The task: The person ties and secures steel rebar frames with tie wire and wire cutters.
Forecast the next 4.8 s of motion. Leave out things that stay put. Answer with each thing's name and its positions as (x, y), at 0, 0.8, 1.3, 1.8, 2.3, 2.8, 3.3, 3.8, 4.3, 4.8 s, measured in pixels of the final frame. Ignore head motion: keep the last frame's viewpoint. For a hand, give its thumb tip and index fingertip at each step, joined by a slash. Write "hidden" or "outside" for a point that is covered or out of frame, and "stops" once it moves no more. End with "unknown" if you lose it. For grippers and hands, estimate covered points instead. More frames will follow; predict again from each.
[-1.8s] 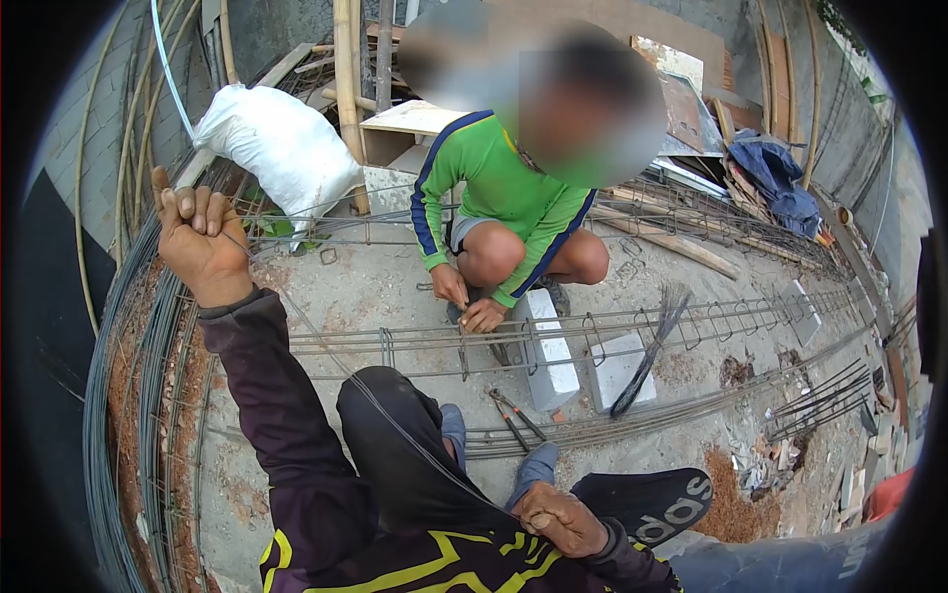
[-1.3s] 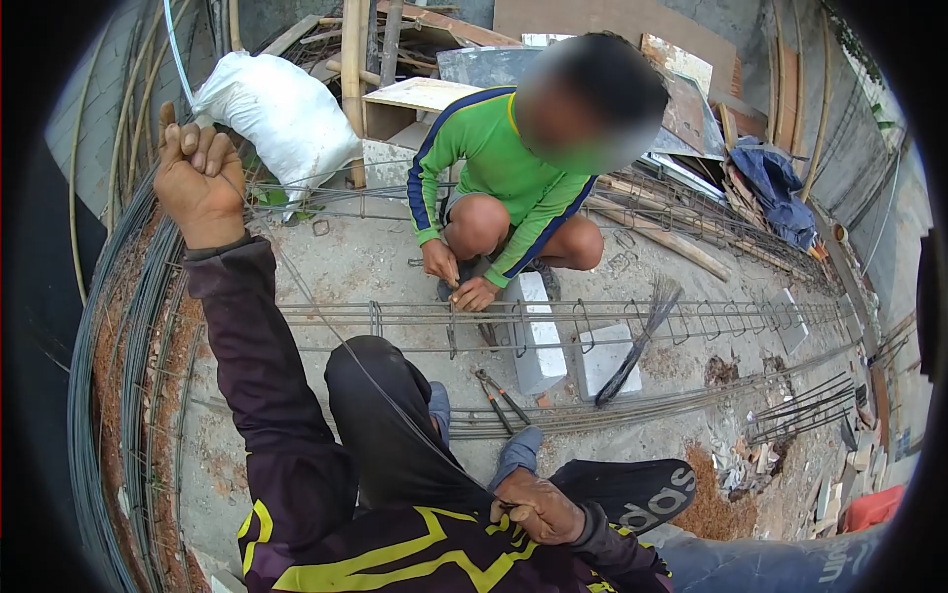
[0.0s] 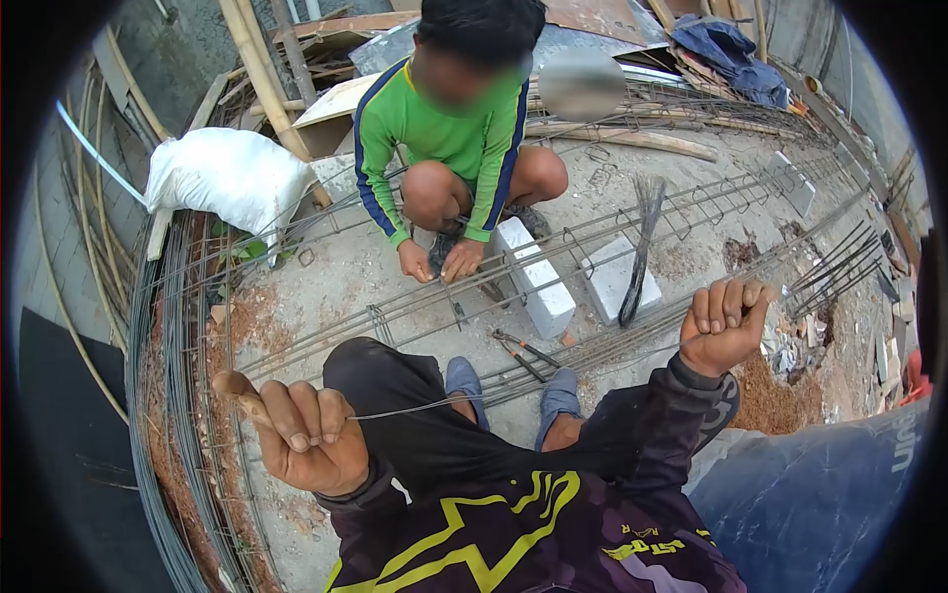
bunch of thin tie wire: (496, 390) (374, 397) (519, 334) (430, 384) (404, 373) (425, 382) (418, 402) (417, 405) (431, 422) (431, 396)
left hand: (249, 409)/(220, 366) (181, 370)/(160, 342) (403, 368)/(404, 339) (314, 349)/(296, 313) (280, 334)/(266, 303) (294, 335)/(290, 306) (300, 325)/(301, 299) (295, 341)/(295, 316) (308, 352)/(314, 322) (304, 352)/(297, 328)
right hand: (766, 286)/(748, 303) (517, 427)/(528, 418) (687, 234)/(667, 246) (482, 356)/(483, 380) (461, 386)/(467, 409) (467, 397)/(475, 415) (452, 422)/(475, 434) (487, 404)/(485, 451) (503, 434)/(503, 455) (505, 405)/(507, 423)

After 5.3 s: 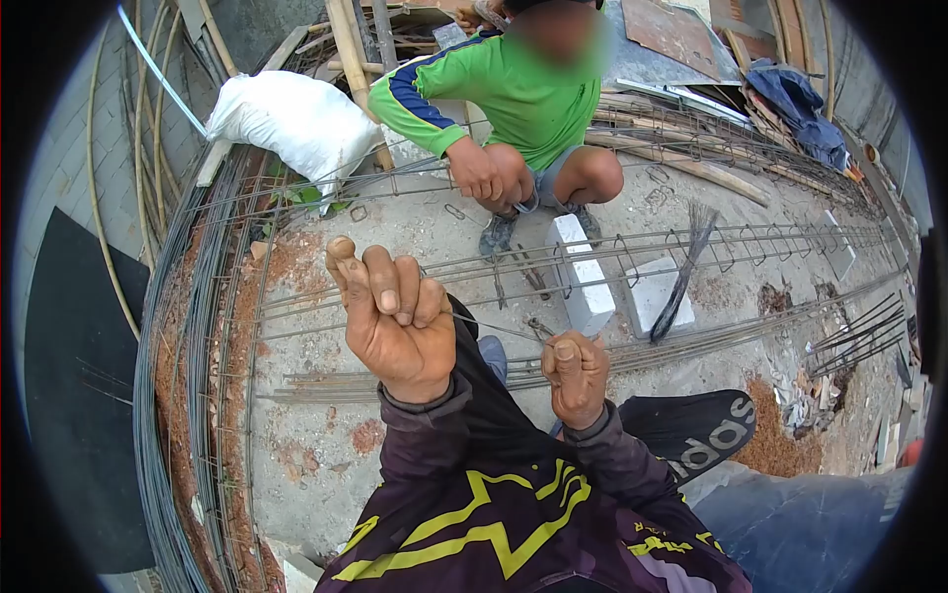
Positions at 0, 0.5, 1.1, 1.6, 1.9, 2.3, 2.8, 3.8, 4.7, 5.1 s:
bunch of thin tie wire: (499, 329) (430, 296) (425, 259) (463, 365) (443, 359) (423, 353) (435, 348) (424, 344) (403, 319) (414, 322)
small bunch of steel stirrups: (422, 295) (422, 295) (422, 295) (422, 295) (422, 294) (361, 303) (340, 310) stops
left hand: (341, 265)/(336, 233) (280, 171)/(300, 144) (401, 251)/(407, 218) (422, 319)/(414, 264) (421, 313)/(414, 260) (369, 322)/(366, 271) (411, 276)/(405, 250) (413, 263)/(411, 259) (399, 294)/(405, 297) (406, 300)/(410, 293)
right hand: (563, 345)/(550, 369) (500, 321)/(458, 340) (425, 267)/(419, 283) (441, 322)/(438, 330) (430, 317)/(426, 322) (411, 314)/(408, 319) (430, 304)/(429, 305) (418, 307)/(418, 304) (401, 320)/(398, 317) (415, 325)/(413, 320)

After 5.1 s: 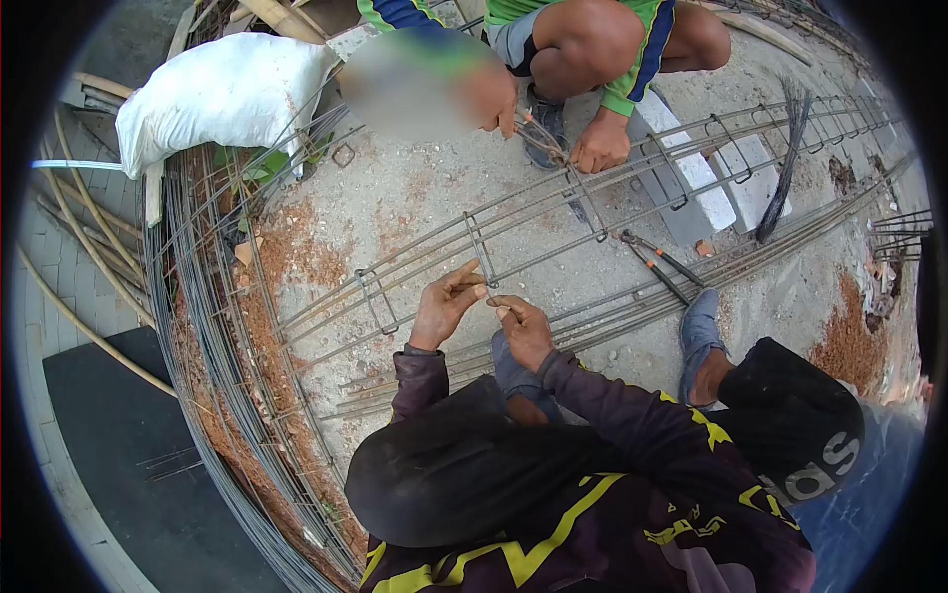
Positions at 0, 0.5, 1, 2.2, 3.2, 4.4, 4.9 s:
bunch of thin tie wire: (498, 305) (507, 284) (506, 285) (517, 276) (511, 280) (508, 281) (501, 293)
left hand: (479, 285)/(476, 266) (496, 291)/(483, 288) (492, 297)/(483, 284) (498, 290)/(489, 294) (500, 294)/(487, 290) stops
right hand: (501, 310)/(493, 302) (518, 292)/(509, 284) (523, 293)/(511, 284) (538, 290)/(531, 280) (529, 281)/(523, 274) (525, 285)/(517, 279) (502, 286)/(495, 279)

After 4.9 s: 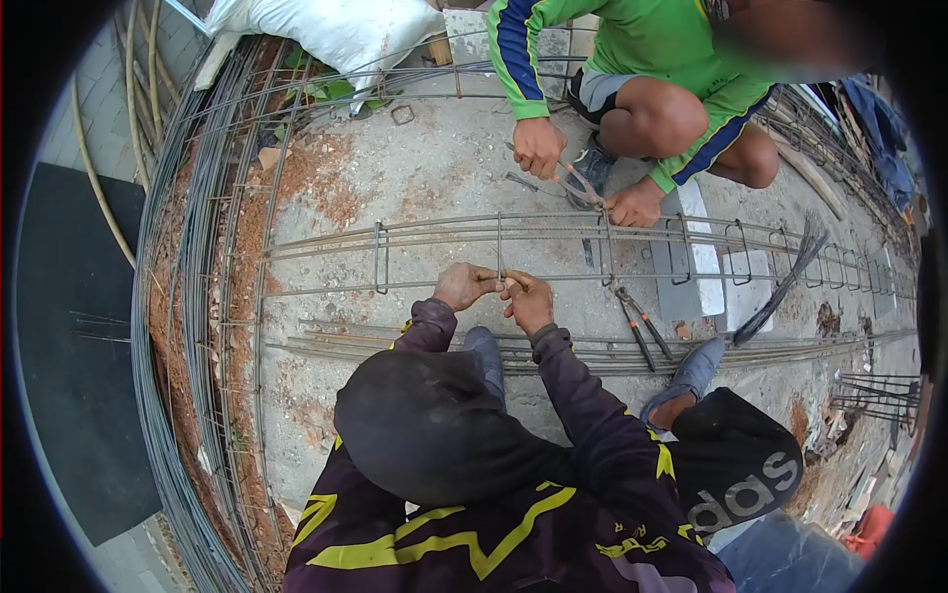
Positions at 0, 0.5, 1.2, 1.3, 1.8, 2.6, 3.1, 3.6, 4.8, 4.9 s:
bunch of thin tie wire: (504, 289) (501, 281) (497, 283) (494, 281) (496, 323) (501, 290) stops
left hand: (501, 288)/(494, 279) (501, 285)/(496, 276) (490, 262)/(489, 269) (489, 256)/(493, 265) (482, 244)/(491, 256) (498, 270)/(488, 281) (495, 278)/(494, 281) (499, 274)/(495, 280) (499, 277)/(496, 276) (500, 272)/(497, 273)
right hand: (509, 282)/(504, 274) (509, 277)/(503, 271) (501, 289)/(499, 272) (502, 293)/(500, 275) (495, 325)/(494, 311) (502, 301)/(501, 292) stops

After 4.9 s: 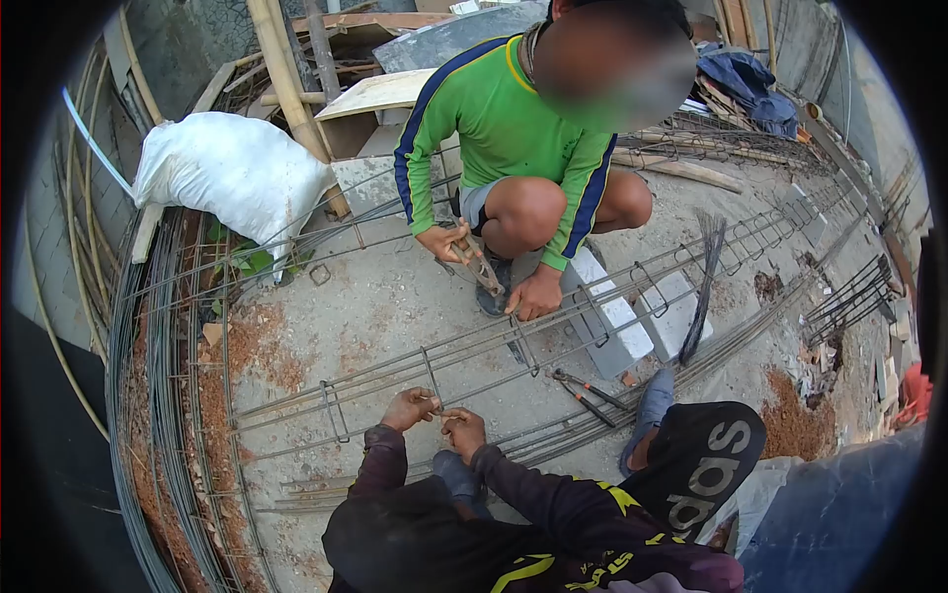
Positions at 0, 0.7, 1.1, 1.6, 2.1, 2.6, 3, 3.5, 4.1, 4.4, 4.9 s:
left hand: (437, 400)/(436, 401) (431, 402)/(435, 397) (438, 402)/(432, 401) (442, 401)/(433, 405) (440, 404)/(430, 405) (435, 407)/(433, 403) (441, 407)/(433, 405) (439, 408)/(431, 409) (439, 419)/(435, 409) (442, 414)/(431, 408) (444, 410)/(430, 410)
right hand: (446, 423)/(442, 416) (449, 427)/(445, 416) (452, 430)/(444, 415) (454, 432)/(451, 413) (449, 432)/(445, 398) (450, 431)/(444, 399) (451, 424)/(443, 395) (446, 428)/(446, 399) (445, 419)/(439, 405) (445, 413)/(443, 406) (449, 399)/(447, 394)

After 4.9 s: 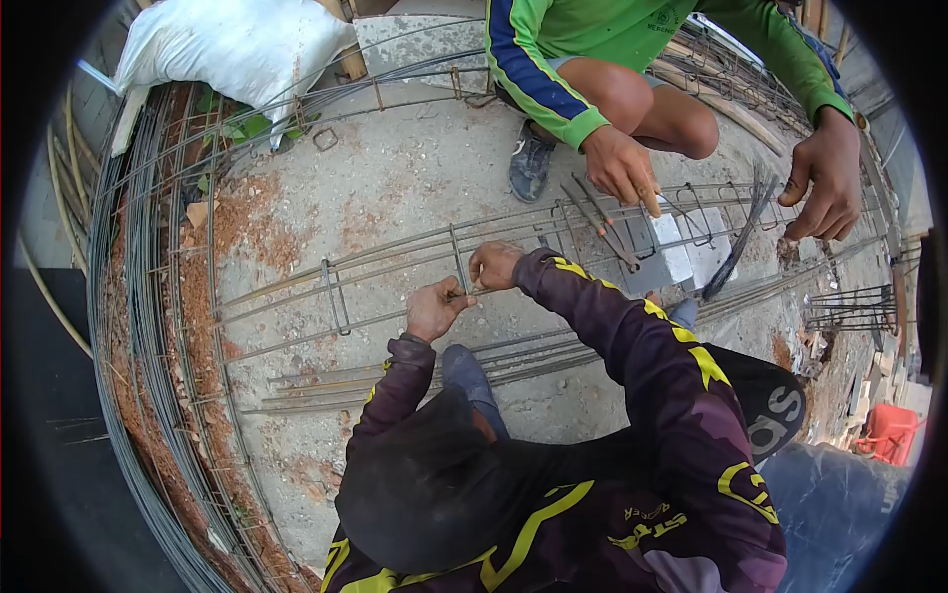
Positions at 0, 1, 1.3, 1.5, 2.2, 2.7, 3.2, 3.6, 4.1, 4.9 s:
bunch of thin tie wire: (478, 289) (485, 277) (514, 268) (510, 284) (528, 312) (520, 274) (506, 299) (504, 279) (460, 290) (507, 314)
right hand: (480, 290)/(476, 283) (499, 278)/(487, 265) (517, 310)/(503, 279) (491, 303)/(476, 283) (488, 314)/(480, 302) (463, 307)/(462, 300) (461, 300)/(469, 295) (475, 309)/(469, 298) (457, 288)/(448, 285) (523, 292)/(513, 301)

